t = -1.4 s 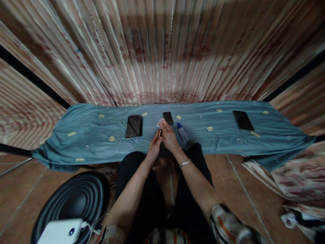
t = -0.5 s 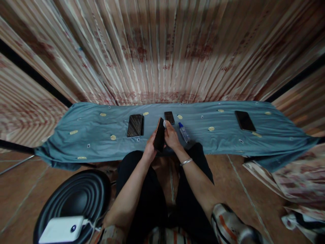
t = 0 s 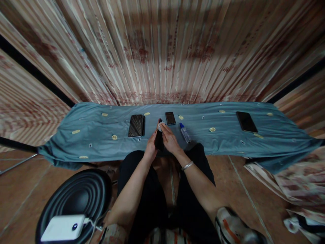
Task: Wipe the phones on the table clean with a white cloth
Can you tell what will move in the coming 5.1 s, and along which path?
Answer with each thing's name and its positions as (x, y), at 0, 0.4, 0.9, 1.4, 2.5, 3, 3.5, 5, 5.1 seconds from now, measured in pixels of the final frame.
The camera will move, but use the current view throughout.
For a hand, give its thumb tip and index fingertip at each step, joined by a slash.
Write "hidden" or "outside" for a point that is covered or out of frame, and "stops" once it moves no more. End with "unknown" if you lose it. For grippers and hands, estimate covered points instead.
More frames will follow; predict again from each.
black and bronze flip phone: (159, 136) (158, 134) (156, 132) (160, 135) (161, 138) (156, 133) (156, 135) (155, 130) (153, 130)
small white cloth: (160, 126) (158, 131) (160, 133) (165, 127) (159, 130) hidden hidden (161, 140) (160, 141)
left hand: (156, 131)/(160, 129) (153, 131)/(158, 129) (151, 130)/(154, 127) (157, 133)/(160, 130) (153, 132)/(162, 132) (146, 129)/(159, 133) (147, 129)/(158, 132) (151, 129)/(151, 124) (150, 129)/(150, 124)
right hand: (164, 134)/(158, 124) (161, 139)/(154, 129) (163, 139)/(158, 130) (167, 132)/(164, 124) (162, 139)/(153, 132) (156, 144)/(147, 140) (154, 143)/(149, 139) (160, 138)/(158, 135) (159, 139)/(158, 136)

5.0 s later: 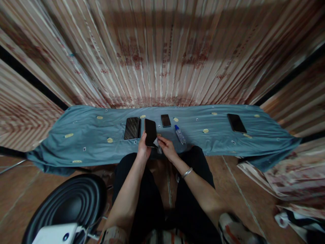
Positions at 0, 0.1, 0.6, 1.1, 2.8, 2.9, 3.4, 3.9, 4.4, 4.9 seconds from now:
black and bronze flip phone: (151, 133) (149, 133) (152, 134) (157, 137) (160, 138) (159, 137) (156, 135) stops
small white cloth: (156, 142) (156, 143) (158, 137) (159, 131) hidden (167, 132) (163, 136) (160, 141) (167, 134) (160, 138)
left hand: (147, 132)/(147, 127) (146, 131)/(146, 127) (148, 133)/(150, 129) (152, 134)/(157, 134) (155, 136)/(158, 133) (155, 135)/(158, 133) (152, 133)/(154, 131) (147, 133)/(149, 130) (150, 135)/(154, 132) (148, 135)/(151, 134)
right hand: (156, 140)/(154, 137) (155, 142)/(153, 139) (159, 143)/(156, 132) (161, 140)/(156, 129) unknown

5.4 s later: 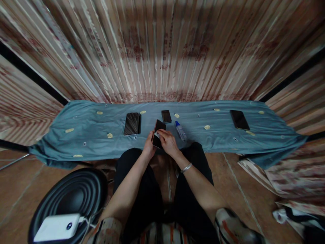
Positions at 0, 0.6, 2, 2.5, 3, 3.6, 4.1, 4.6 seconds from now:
black and bronze flip phone: (159, 134) (157, 133) (160, 135) (162, 140) (165, 141) (163, 138) (164, 133) (160, 129)
small white cloth: (157, 134) (152, 140) (157, 136) (164, 130) (169, 125) (173, 124) (173, 124) (166, 128)
left hand: (152, 130)/(157, 132) (147, 127)/(156, 131) (154, 130)/(159, 131) (159, 134)/(161, 133) (163, 135)/(166, 133) (158, 133)/(163, 133) (159, 131)/(162, 129) (154, 127)/(157, 125)
right hand: (160, 136)/(154, 132) (153, 142)/(148, 138) (161, 139)/(153, 131) (164, 134)/(157, 128) (171, 127)/(167, 123) (174, 125)/(170, 125) (172, 122)/(170, 123) (165, 126)/(163, 129)

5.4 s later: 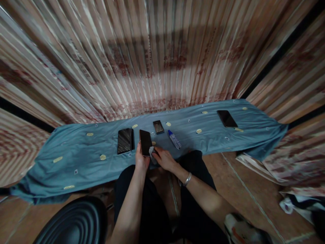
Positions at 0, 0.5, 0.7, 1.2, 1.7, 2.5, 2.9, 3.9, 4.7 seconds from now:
black and bronze flip phone: (146, 143) (149, 142) (151, 143) (152, 144) (154, 146) (151, 147) (149, 149) (148, 151) (153, 152)
small white cloth: (152, 152) (149, 150) (150, 145) (161, 139) (165, 139) (164, 141) (162, 146) (159, 151) (154, 151)
left hand: (139, 141)/(143, 139) (143, 141)/(148, 140) (145, 143)/(148, 140) (145, 143)/(149, 140) (148, 146)/(152, 140) (143, 147)/(147, 144) (138, 146)/(145, 143) (134, 145)/(145, 142) (144, 145)/(152, 145)
right hand: (152, 153)/(149, 151) (149, 152)/(146, 147) (151, 148)/(149, 141) (161, 139)/(157, 137) (164, 133)/(163, 133) (161, 138)/(160, 135) (160, 142)/(158, 140) (157, 148)/(155, 148) (153, 150)/(148, 145)

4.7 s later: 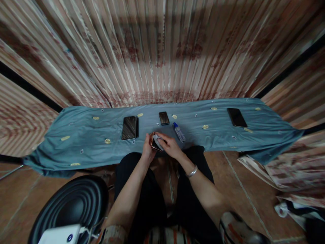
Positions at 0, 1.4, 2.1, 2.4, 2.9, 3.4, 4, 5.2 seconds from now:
black and bronze flip phone: (156, 142) (158, 144) (153, 140) (153, 140) (153, 142) (150, 139) (153, 143) (151, 140)
small white cloth: (158, 140) (156, 138) (155, 138) (156, 138) (152, 139) (156, 140) (152, 140) (151, 143)
left hand: (148, 134)/(156, 134) (150, 133)/(158, 135) (145, 132)/(153, 133) (145, 132)/(154, 133) (146, 133)/(153, 134) (141, 130)/(150, 132) (148, 133)/(154, 135) (143, 130)/(153, 134)

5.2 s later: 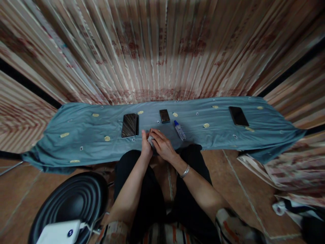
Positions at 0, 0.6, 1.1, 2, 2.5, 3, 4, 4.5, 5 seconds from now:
black and bronze flip phone: (151, 138) (154, 138) (154, 139) (149, 134) (147, 135) (153, 135) (164, 134) (168, 131) (167, 129)
small white cloth: (151, 141) (154, 135) (157, 131) (154, 142) (154, 138) (149, 138) (172, 137) (168, 131) (167, 129)
left hand: (143, 127)/(153, 132) (151, 129)/(156, 132) (151, 129)/(154, 131) (146, 128)/(144, 127) (141, 129)/(144, 130) unknown
right hand: (152, 140)/(147, 133) (155, 135)/(150, 131) (158, 132)/(154, 129) (155, 138)/(152, 141) (154, 143)/(151, 137) (151, 142)/(149, 135) (171, 135)/(171, 139) (170, 134)/(166, 133) (170, 133)/(166, 131)

